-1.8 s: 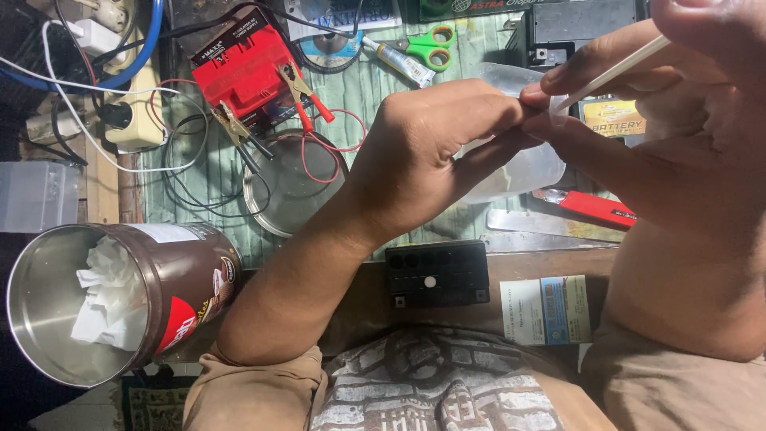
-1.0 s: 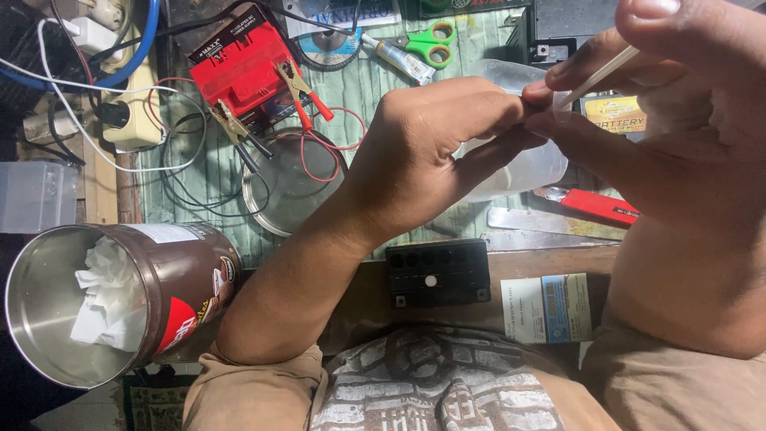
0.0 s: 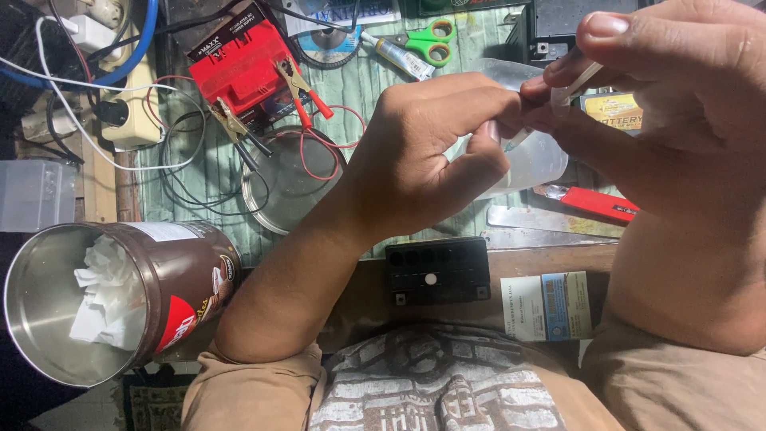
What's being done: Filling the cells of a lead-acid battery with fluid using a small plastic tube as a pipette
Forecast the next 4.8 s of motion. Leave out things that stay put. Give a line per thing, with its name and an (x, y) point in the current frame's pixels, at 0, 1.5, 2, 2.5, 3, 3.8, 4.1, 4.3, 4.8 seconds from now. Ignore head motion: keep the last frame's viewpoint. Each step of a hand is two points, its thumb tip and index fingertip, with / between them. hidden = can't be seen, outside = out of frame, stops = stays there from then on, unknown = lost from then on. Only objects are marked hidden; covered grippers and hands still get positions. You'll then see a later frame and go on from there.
small clear plastic syringe-like tube with white plunger: (559, 101) (552, 103) (520, 135) (529, 140) (560, 291) (472, 262) (469, 258) (469, 256) (461, 258)
left hand: (486, 133)/(503, 145) (501, 127)/(506, 145) (497, 133)/(498, 150) (528, 150)/(540, 139) (537, 298)/(537, 294) (466, 275)/(480, 250) (466, 275)/(479, 250) (466, 272)/(476, 247) (456, 266)/(471, 242)
right hand: (525, 100)/(600, 37) (520, 105)/(560, 69) (520, 101)/(549, 74) (529, 117)/(584, 92) (577, 360)/(589, 294) (500, 286)/(482, 280) (494, 278)/(480, 277) (501, 283)/(475, 269) (487, 287)/(450, 273)

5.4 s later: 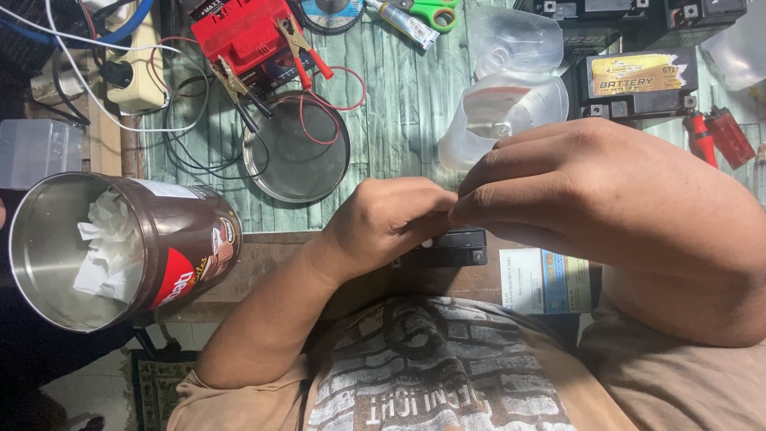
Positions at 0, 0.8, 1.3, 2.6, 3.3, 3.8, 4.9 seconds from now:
right hand: (468, 226)/(443, 220) (480, 231)/(467, 227) (483, 232)/(471, 223) (479, 219)/(482, 222) (466, 219)/(486, 223) (467, 215)/(486, 217) (468, 215)/(484, 201)

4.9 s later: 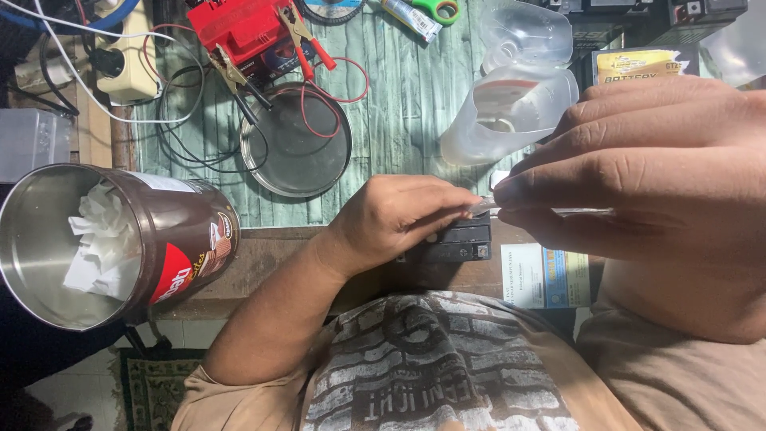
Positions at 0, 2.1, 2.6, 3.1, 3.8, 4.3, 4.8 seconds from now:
small clear plastic syringe-like tube with white plunger: (483, 207) (482, 204) (516, 198) (664, 92) (568, 66) stops
left hand: (463, 219)/(477, 201) (462, 217)/(477, 199) (492, 217)/(516, 186) (610, 118)/(634, 87) (545, 89)/(550, 73) (547, 92)/(555, 75) (549, 91)/(560, 74)

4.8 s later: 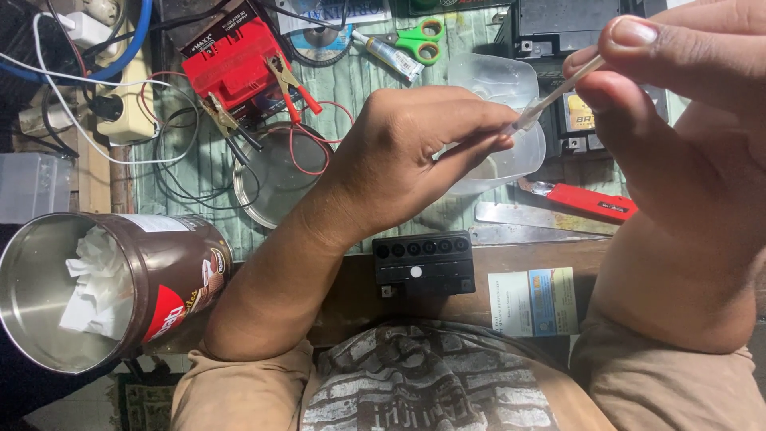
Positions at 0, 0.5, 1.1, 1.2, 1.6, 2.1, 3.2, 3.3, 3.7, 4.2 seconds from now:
small clear plastic syringe-like tube with white plunger: (527, 119) (527, 114) (528, 108) (527, 107) (522, 108) (517, 110) (510, 108) (511, 108) (527, 126) (508, 289)
left hand: (510, 140)/(520, 124) (511, 137)/(519, 119) (512, 129)/(517, 112) (511, 130)/(516, 113) (509, 131)/(516, 116) (505, 133)/(498, 131) (503, 126)/(463, 142) (502, 126)/(465, 142) (509, 147)/(502, 141) (481, 285)/(472, 279)
right hand: (593, 73)/(624, 39) (574, 73)/(605, 49) (557, 74)/(594, 58) (555, 76)/(590, 56) (598, 57)/(578, 54) (551, 73)/(541, 68) (574, 80)/(522, 79) (576, 82)/(521, 79) (566, 139)/(547, 122) (529, 315)/(521, 276)

